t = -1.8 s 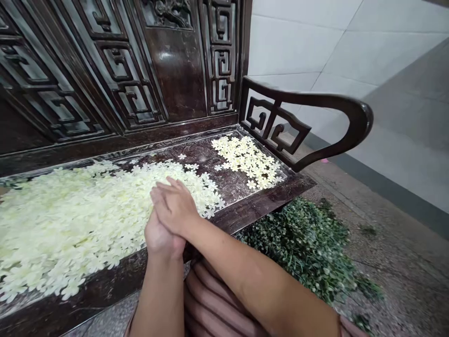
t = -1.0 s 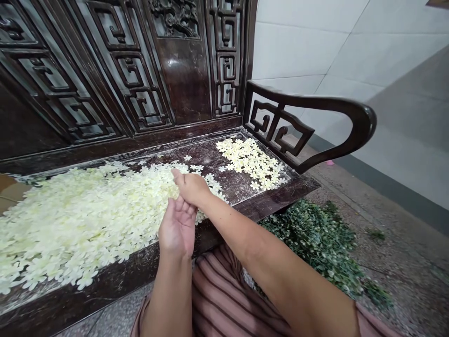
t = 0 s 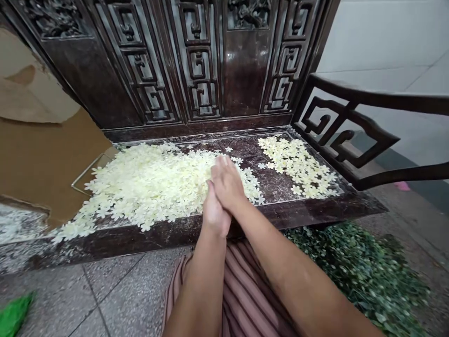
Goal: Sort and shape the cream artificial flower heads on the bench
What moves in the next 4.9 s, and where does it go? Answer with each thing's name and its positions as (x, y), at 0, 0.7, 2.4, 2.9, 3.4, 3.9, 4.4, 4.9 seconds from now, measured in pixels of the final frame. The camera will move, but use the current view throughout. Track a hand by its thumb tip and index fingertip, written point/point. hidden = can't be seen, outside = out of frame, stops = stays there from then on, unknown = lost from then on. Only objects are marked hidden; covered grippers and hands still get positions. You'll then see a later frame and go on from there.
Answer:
right hand: (211, 169)/(211, 163) (210, 161)/(214, 162) (180, 195)/(187, 174) (193, 191)/(196, 167) (192, 185)/(195, 165) (192, 180)/(197, 161) (204, 184)/(209, 162) (199, 181)/(197, 158)

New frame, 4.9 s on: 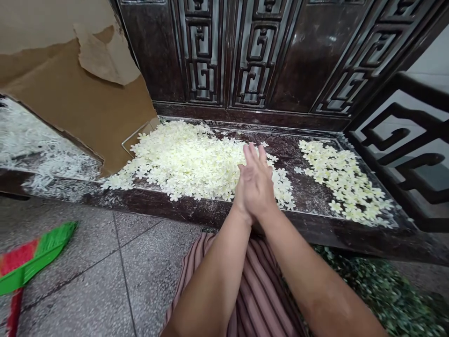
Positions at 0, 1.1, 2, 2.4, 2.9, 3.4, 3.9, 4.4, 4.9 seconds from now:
cream artificial flower head: hidden hidden hidden (263, 185) (286, 188) (295, 191) (291, 191) (289, 189) (284, 185)
left hand: (242, 167)/(257, 155) (250, 167)/(264, 157) (247, 170)/(272, 166) (261, 179)/(265, 172) (282, 189)/(288, 181) (298, 194)/(295, 189) (296, 196)/(294, 189) (293, 193)/(290, 187) (288, 190)/(288, 183)
right hand: (247, 166)/(243, 142) (261, 160)/(258, 142) (271, 150)/(260, 146) (285, 161)/(276, 163) (291, 186)/(285, 187) (295, 192)/(303, 195) (294, 191)/(294, 192) (289, 189)/(290, 193) (286, 186)/(287, 190)

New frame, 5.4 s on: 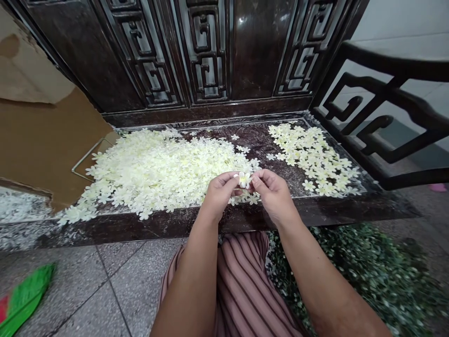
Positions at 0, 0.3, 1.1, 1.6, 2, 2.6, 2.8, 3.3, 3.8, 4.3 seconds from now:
cream artificial flower head: (244, 180) (241, 178) (238, 174) (243, 175) (243, 175) (242, 174) (242, 175) (244, 175) (232, 179) (227, 174)
left hand: (242, 177)/(243, 178) (238, 177)/(237, 176) (235, 176)/(240, 168) (240, 178)/(245, 170) (239, 178)/(245, 169) (238, 177)/(244, 168) (239, 178)/(244, 169) (242, 181)/(249, 172) (232, 173)/(231, 176) (224, 169)/(225, 171)
right hand: (247, 177)/(252, 183) (246, 177)/(250, 183) (235, 176)/(238, 185) (243, 174)/(245, 183) (243, 172)/(244, 181) (243, 172)/(244, 181) (242, 174)/(245, 182) (244, 176)/(251, 181) (231, 183)/(238, 185) (230, 166)/(233, 175)

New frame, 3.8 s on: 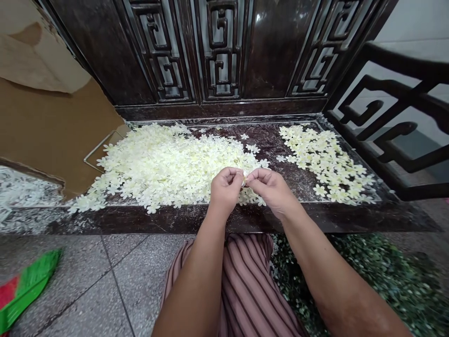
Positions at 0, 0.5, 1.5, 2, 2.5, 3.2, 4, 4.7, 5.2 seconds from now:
left hand: (243, 173)/(243, 176) (235, 168)/(236, 170) (247, 178)/(252, 172) stops
right hand: (243, 182)/(250, 185) (243, 165)/(245, 175) (249, 175)/(253, 180) (250, 178)/(253, 180) (248, 176)/(253, 182) (247, 177)/(254, 182) (245, 175)/(252, 181) (245, 176)/(251, 181) (246, 177)/(249, 180)

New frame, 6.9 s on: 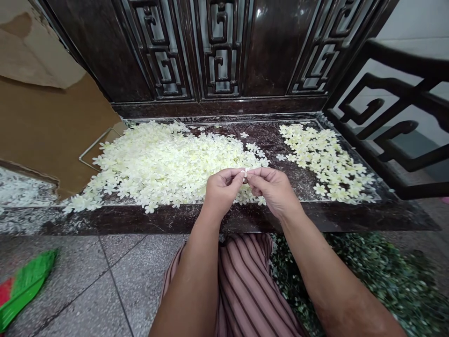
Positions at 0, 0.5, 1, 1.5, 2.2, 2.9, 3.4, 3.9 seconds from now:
cream artificial flower head: (246, 173) (245, 171) (230, 170) (248, 166) (250, 173) (234, 179) (246, 177) (253, 179)
left hand: (248, 174)/(247, 173) (250, 174)/(246, 171) (225, 167)/(224, 167) (253, 171)/(244, 178) (247, 180)/(248, 184) (230, 168)/(240, 166) (247, 179)/(250, 172) (255, 180)/(252, 176)
right hand: (244, 176)/(246, 179) (246, 174)/(247, 176) (253, 171)/(260, 174) (252, 168)/(254, 172) (247, 172)/(251, 176) (234, 182)/(238, 178) (246, 175)/(248, 182) (251, 182)/(254, 183)

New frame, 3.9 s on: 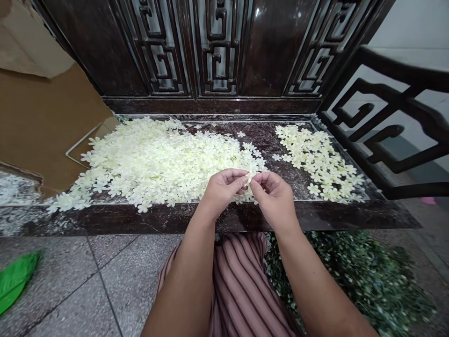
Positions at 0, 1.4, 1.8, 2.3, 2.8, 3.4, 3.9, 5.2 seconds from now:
left hand: (252, 179)/(249, 175) (253, 180)/(250, 179) (253, 180)/(251, 179) (254, 183)/(253, 182) (253, 183)/(252, 182) (249, 180)/(250, 178) (253, 183)/(254, 179) (256, 183)/(259, 178)
right hand: (248, 181)/(252, 183) (250, 183)/(251, 184) (252, 183)/(252, 185) (253, 180)/(255, 187) (256, 182)/(256, 188) (255, 185)/(253, 188) (253, 184)/(253, 192) (257, 179)/(258, 189)

